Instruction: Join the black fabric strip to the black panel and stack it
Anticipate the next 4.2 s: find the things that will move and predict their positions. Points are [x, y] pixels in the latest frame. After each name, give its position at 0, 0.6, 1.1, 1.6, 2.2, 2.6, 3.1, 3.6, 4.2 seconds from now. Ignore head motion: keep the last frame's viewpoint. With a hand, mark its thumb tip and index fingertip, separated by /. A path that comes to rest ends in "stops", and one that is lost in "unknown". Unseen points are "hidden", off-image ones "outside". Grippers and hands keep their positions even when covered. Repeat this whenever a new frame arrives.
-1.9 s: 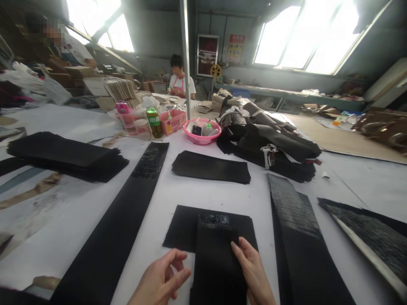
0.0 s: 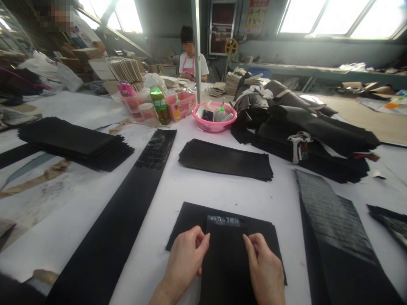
black fabric strip: [226, 269] [227, 270] [227, 268] [227, 268] [227, 269] [227, 272] [228, 278] [228, 284] [228, 298]
black panel with glued edge: [225, 220] [225, 220] [225, 220] [225, 220] [225, 220] [225, 220] [225, 220] [225, 220] [228, 285]
left hand: [210, 232]/[204, 249] [211, 232]/[204, 249] [210, 233]/[203, 250] [210, 232]/[203, 249] [210, 232]/[204, 248] [210, 233]/[204, 247] [210, 234]/[205, 249] [207, 236]/[206, 237] [213, 243]/[226, 229]
right hand: [246, 236]/[248, 248] [246, 235]/[248, 248] [247, 235]/[247, 247] [247, 235]/[248, 247] [247, 233]/[247, 247] [247, 233]/[248, 247] [247, 234]/[248, 247] [248, 235]/[250, 245] [246, 233]/[246, 234]

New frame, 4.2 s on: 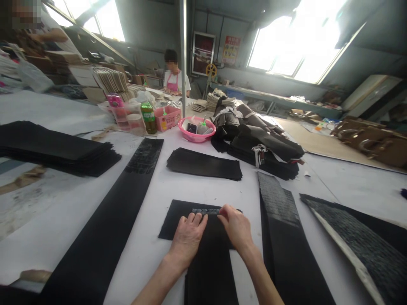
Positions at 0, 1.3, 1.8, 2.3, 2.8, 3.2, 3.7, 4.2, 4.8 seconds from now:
black fabric strip: [209, 261] [210, 255] [210, 255] [210, 254] [210, 253] [211, 252] stops
left hand: [198, 227]/[207, 216] [201, 214]/[205, 212] [202, 217]/[208, 209] [201, 218]/[207, 210] [203, 219]/[212, 211] [203, 220]/[214, 211] stops
right hand: [222, 215]/[222, 216] [213, 215]/[210, 213] [214, 216]/[209, 216] [216, 214]/[213, 216] [218, 214]/[215, 213] [219, 215]/[217, 214] [221, 215]/[217, 215] [223, 214]/[219, 214] [225, 216]/[218, 212]

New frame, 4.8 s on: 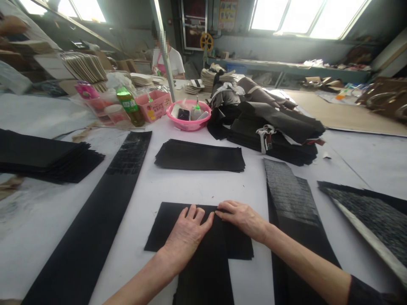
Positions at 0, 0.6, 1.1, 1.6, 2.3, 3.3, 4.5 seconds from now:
black fabric strip: [205, 262] [203, 267] [203, 266] [204, 264] [205, 265] [203, 260] [204, 271]
black panel with glued edge: [205, 260] [203, 265] [204, 264] [204, 262] [205, 263] [203, 258] [205, 269]
left hand: [197, 223]/[211, 213] [190, 222]/[196, 217] [183, 223]/[193, 218] [181, 222]/[190, 213] [179, 225]/[190, 215] [179, 223]/[189, 215] [175, 225]/[186, 223]
right hand: [223, 219]/[214, 214] [202, 225]/[197, 216] [203, 224]/[194, 217] [206, 220]/[192, 216] [206, 219]/[193, 216] [213, 222]/[206, 215] [213, 228]/[217, 219]

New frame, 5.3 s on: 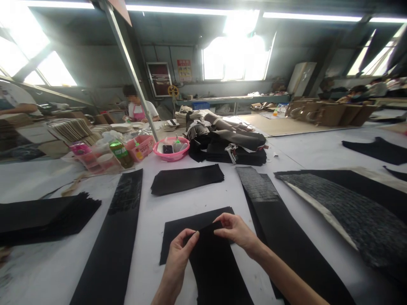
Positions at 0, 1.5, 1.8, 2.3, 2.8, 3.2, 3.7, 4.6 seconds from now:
black fabric strip: [215, 267] [222, 289] [220, 289] [221, 286] [223, 284] [222, 286] [242, 277] [242, 285]
black panel with glued edge: [215, 265] [222, 287] [220, 287] [221, 284] [223, 282] [222, 284] [242, 277] [242, 283]
left hand: [200, 233]/[198, 237] [207, 249]/[209, 260] [200, 251]/[200, 264] [192, 238]/[199, 233] [205, 243]/[200, 258] [205, 244]/[200, 258] [178, 246]/[178, 257] [228, 239]/[228, 249]
right hand: [214, 232]/[214, 225] [219, 247]/[220, 251] [230, 239]/[229, 244] [230, 240]/[231, 244] [226, 244]/[228, 238] [227, 238]/[226, 242] [253, 223]/[252, 230] [233, 238]/[230, 239]

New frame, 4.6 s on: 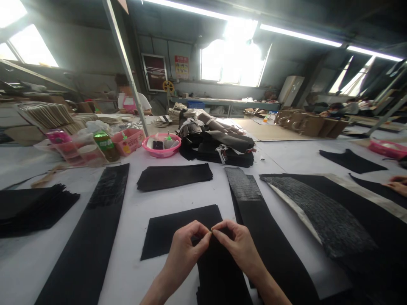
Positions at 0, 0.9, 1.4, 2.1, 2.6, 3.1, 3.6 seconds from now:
black fabric strip: [220, 272] [217, 270] [216, 272] [217, 278] [214, 277] stops
black panel with glued edge: [220, 270] [217, 268] [216, 270] [217, 276] [214, 275] stops
left hand: [210, 232]/[210, 241] [206, 228]/[204, 239] [207, 232]/[206, 242] [198, 239]/[199, 245] [192, 236]/[195, 241] [201, 239]/[202, 242] [204, 233]/[204, 242]
right hand: [215, 230]/[213, 232] [231, 228]/[224, 222] [218, 229]/[215, 227] [222, 232]/[221, 238] [223, 231]/[219, 234] [223, 230]/[218, 231] [212, 234]/[213, 240]

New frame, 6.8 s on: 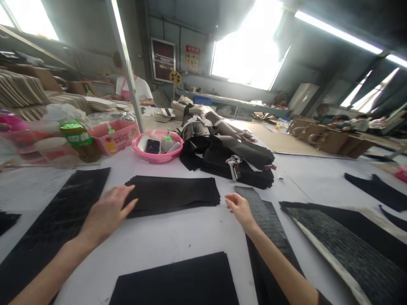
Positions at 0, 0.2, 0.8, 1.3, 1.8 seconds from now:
left hand: [138, 199]/[138, 187] [169, 214]/[173, 199] [196, 206]/[202, 196] [187, 198]/[188, 187] [166, 212]/[168, 190]
right hand: [226, 199]/[225, 198] [234, 240]/[231, 239] [211, 205]/[206, 197] [214, 198]/[212, 192] [205, 190]/[206, 182]

